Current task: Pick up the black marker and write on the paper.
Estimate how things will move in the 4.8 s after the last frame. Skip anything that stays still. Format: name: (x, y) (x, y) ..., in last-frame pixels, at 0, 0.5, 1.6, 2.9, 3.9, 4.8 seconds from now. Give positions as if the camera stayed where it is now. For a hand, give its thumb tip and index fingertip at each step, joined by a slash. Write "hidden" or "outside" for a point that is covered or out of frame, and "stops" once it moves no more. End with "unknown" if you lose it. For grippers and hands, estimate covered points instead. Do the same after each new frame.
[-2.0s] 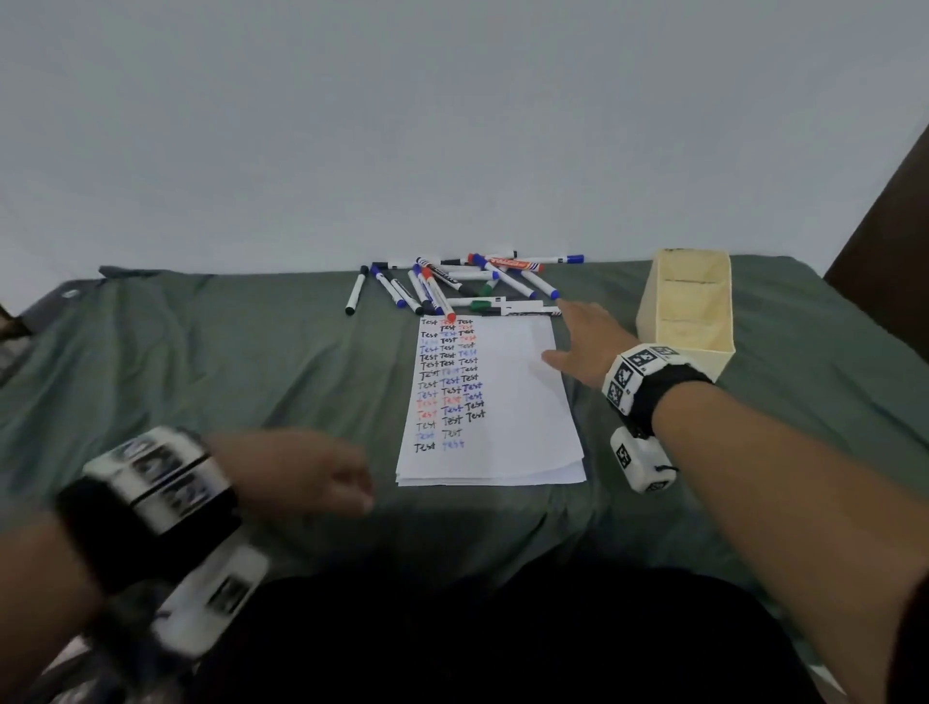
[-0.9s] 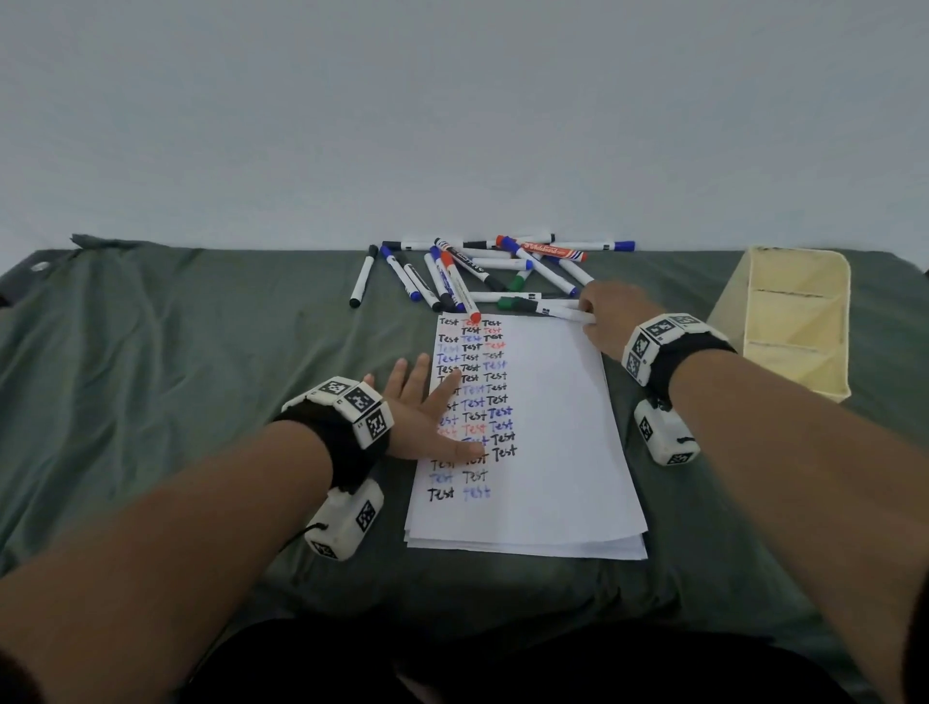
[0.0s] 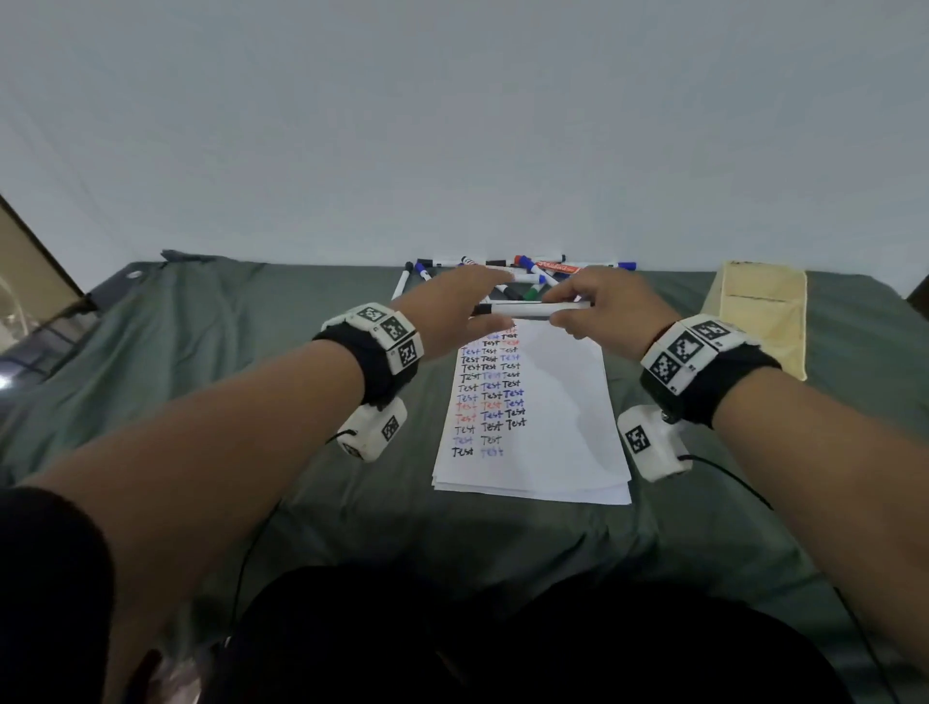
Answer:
black whiteboard marker: (531, 309) (531, 309) (543, 329) (564, 395) (558, 380) (549, 386)
black marker cap: (482, 309) hidden hidden (349, 380) stops
left hand: (507, 318)/(509, 276) (500, 313)/(494, 322) (356, 387)/(367, 362) (501, 475)/(492, 393) stops
right hand: (552, 316)/(543, 305) (541, 317)/(534, 306) (563, 314)/(564, 314) (535, 404)/(548, 402) (530, 395)/(543, 395) (522, 403)/(532, 404)

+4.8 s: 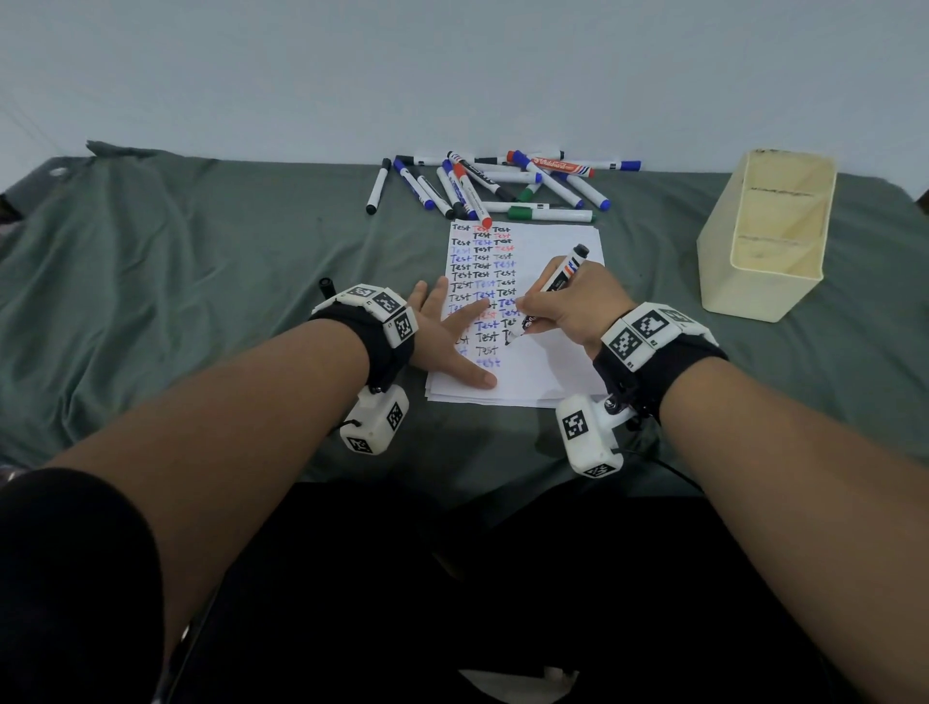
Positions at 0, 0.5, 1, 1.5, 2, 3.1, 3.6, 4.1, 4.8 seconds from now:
black whiteboard marker: (550, 290) (547, 289) (552, 290) (548, 292) (558, 292) (569, 287) (569, 288) (598, 247) (607, 263)
right hand: (520, 309)/(531, 311) (518, 309)/(532, 311) (523, 312)/(533, 313) (522, 311)/(532, 310) (528, 312)/(540, 312) (541, 307)/(553, 305) (539, 307)/(550, 305) (569, 245)/(575, 246) (590, 259)/(599, 253)

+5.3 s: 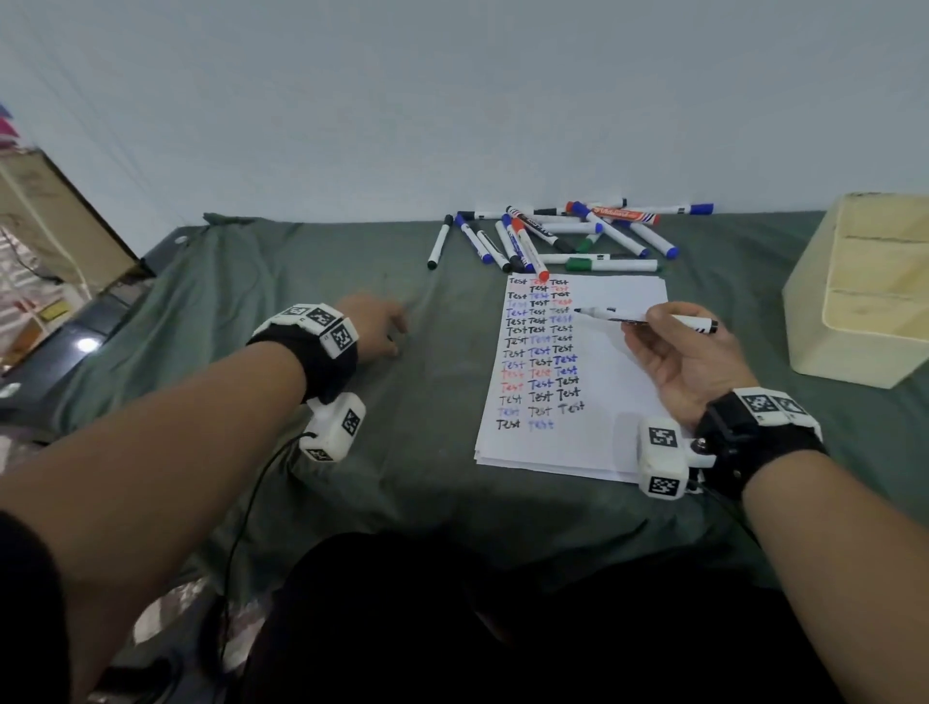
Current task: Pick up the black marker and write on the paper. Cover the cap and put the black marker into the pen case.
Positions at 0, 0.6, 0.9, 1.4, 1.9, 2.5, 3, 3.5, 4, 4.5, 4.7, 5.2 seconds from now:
black whiteboard marker: (647, 318) (640, 318) (636, 319) (632, 320) (630, 324) (687, 242) (914, 165) (890, 174) (901, 216) (848, 261) (840, 262) (777, 260)
black marker cap: (449, 330) (536, 311) (570, 314) (580, 316) (573, 322) (630, 252) (857, 218) (853, 221) (852, 273) hidden hidden hidden
cream plastic pen holder: (865, 289) (865, 289) (865, 289) (865, 289) (865, 289) (865, 289) (865, 289) (865, 289) (865, 289) (867, 292) (849, 291) (775, 285)
left hand: (398, 349)/(403, 328) (526, 306)/(528, 306) (556, 311)/(561, 309) (566, 309)/(567, 315) (563, 371)/(536, 310) (553, 391)/(531, 320) stops
right hand: (648, 314)/(661, 310) (643, 319)/(651, 312) (638, 322)/(648, 314) (630, 322)/(642, 313) (636, 324)/(660, 314) (703, 244)/(756, 215) outside (926, 138)/(923, 108) outside (810, 277)/(863, 227) (815, 289)/(854, 223) (760, 273)/(790, 204)

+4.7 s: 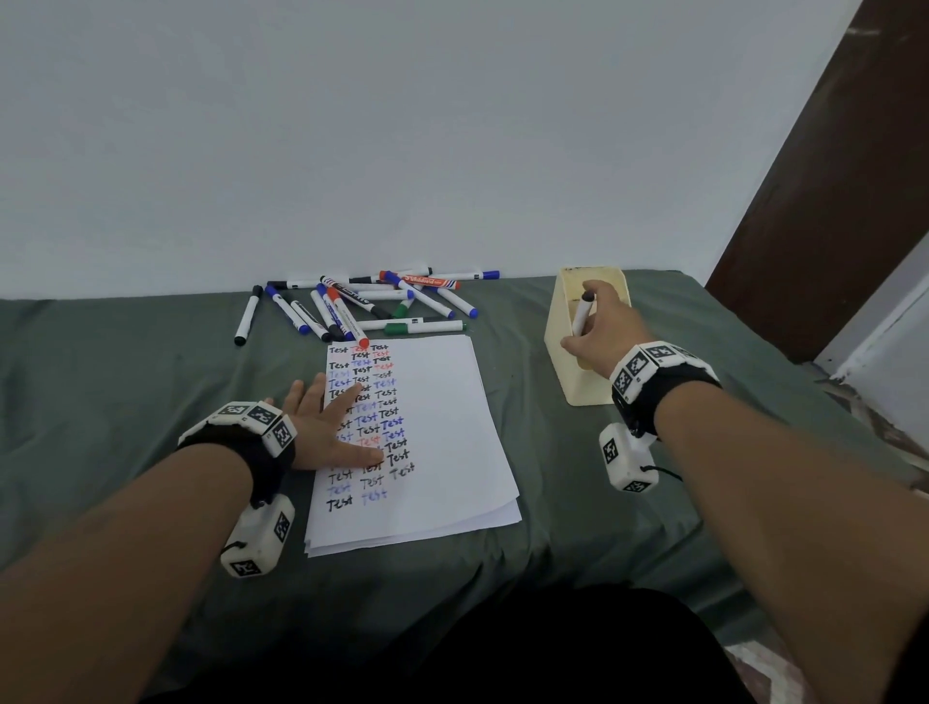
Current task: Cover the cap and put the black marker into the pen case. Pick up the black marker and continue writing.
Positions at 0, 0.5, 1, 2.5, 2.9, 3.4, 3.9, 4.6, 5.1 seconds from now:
black whiteboard marker: (581, 316) (542, 317) (529, 321) stops
black whiteboard marker: (248, 315) (248, 315) (248, 315) (248, 315) (247, 312) (237, 314) (369, 351) (394, 346) (403, 358)
cream plastic pen holder: (589, 337) (543, 337) stops
left hand: (385, 456)/(358, 387) (384, 457)/(358, 387) (383, 457)/(358, 386) (270, 339)/(251, 321) (244, 345)/(248, 344) (226, 318)/(229, 318) (368, 355)/(362, 357) (371, 355)/(375, 357) (370, 371)/(369, 374)
right hand: (570, 337)/(584, 288) (533, 328)/(543, 275) (504, 321)/(541, 264) (415, 427)/(427, 371) (415, 425)/(423, 371) (416, 407)/(414, 356) (394, 361)/(382, 333) (382, 351)/(377, 343) (390, 361)/(385, 347)

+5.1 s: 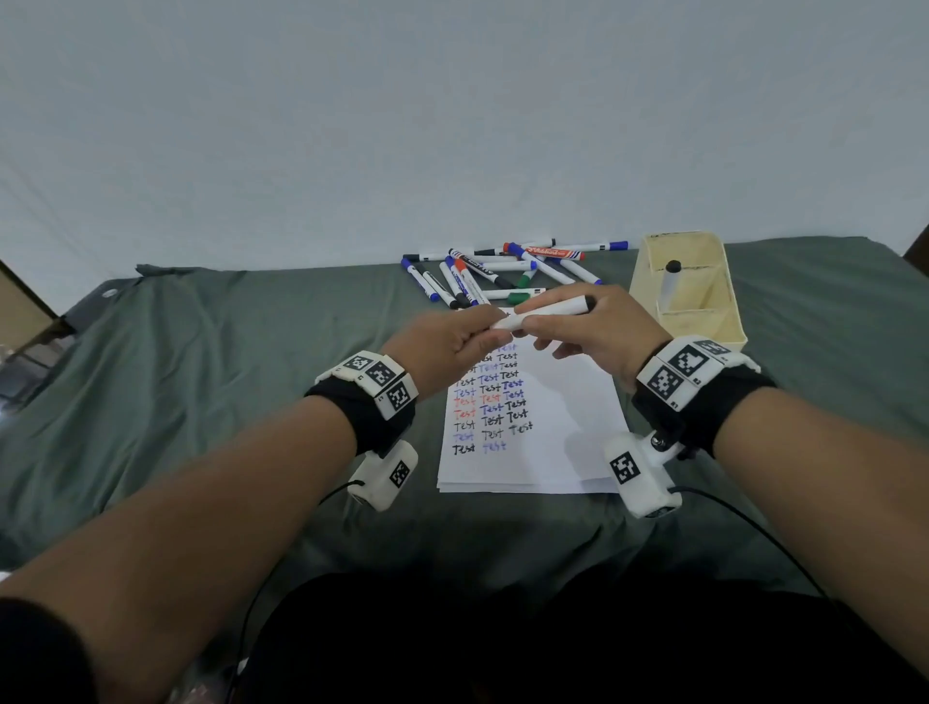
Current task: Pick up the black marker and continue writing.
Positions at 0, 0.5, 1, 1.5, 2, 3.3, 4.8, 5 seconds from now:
black whiteboard marker: (540, 314) (528, 326) (538, 335) (567, 363) (554, 389) (560, 388) (568, 385) (572, 380)
black marker cap: hidden (366, 352) (353, 363) (340, 373) stops
left hand: (501, 331)/(498, 335) (364, 358)/(365, 344) (348, 374)/(350, 348) (499, 454)/(490, 376) (499, 461)/(489, 379) stops
right hand: (522, 320)/(519, 307) (511, 326)/(510, 318) (528, 328)/(526, 330) (526, 365)/(534, 369) (521, 407)/(536, 402) (527, 406)/(537, 401) (538, 406)/(554, 399) (537, 393)/(557, 391)

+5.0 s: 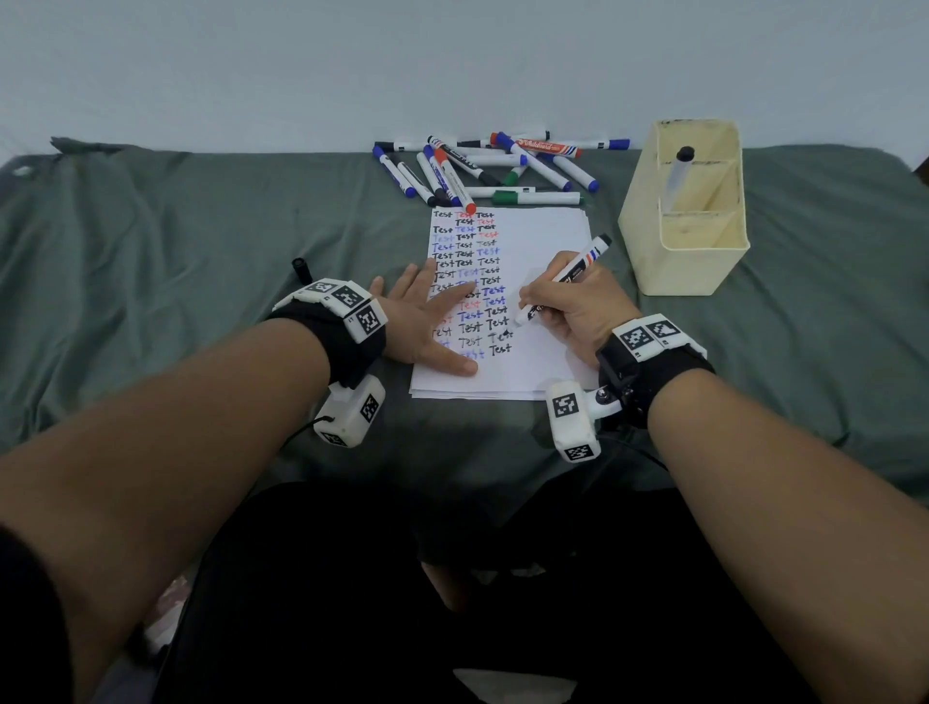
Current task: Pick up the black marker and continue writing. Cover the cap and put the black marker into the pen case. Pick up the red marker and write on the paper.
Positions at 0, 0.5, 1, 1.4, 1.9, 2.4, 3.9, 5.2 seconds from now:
black whiteboard marker: (560, 283) (553, 278) (533, 271) (533, 271) (539, 266) (534, 269) hidden (660, 131)
black marker cap: (300, 270) (334, 262) (368, 254) (463, 262) (486, 260) (479, 262) hidden hidden
left hand: (475, 371)/(470, 284) (369, 276)/(362, 248) (360, 246)/(362, 247) (453, 260)/(455, 259) (470, 251)/(478, 261) (486, 292)/(461, 244) (483, 322)/(451, 259) (452, 201)/(474, 195)
right hand: (521, 298)/(543, 295) (522, 275)/(529, 278) (522, 272)/(519, 263) (522, 271)/(518, 259) (529, 265)/(526, 254) (525, 270)/(523, 259) (662, 81)/(672, 40) (512, 292)/(530, 244)

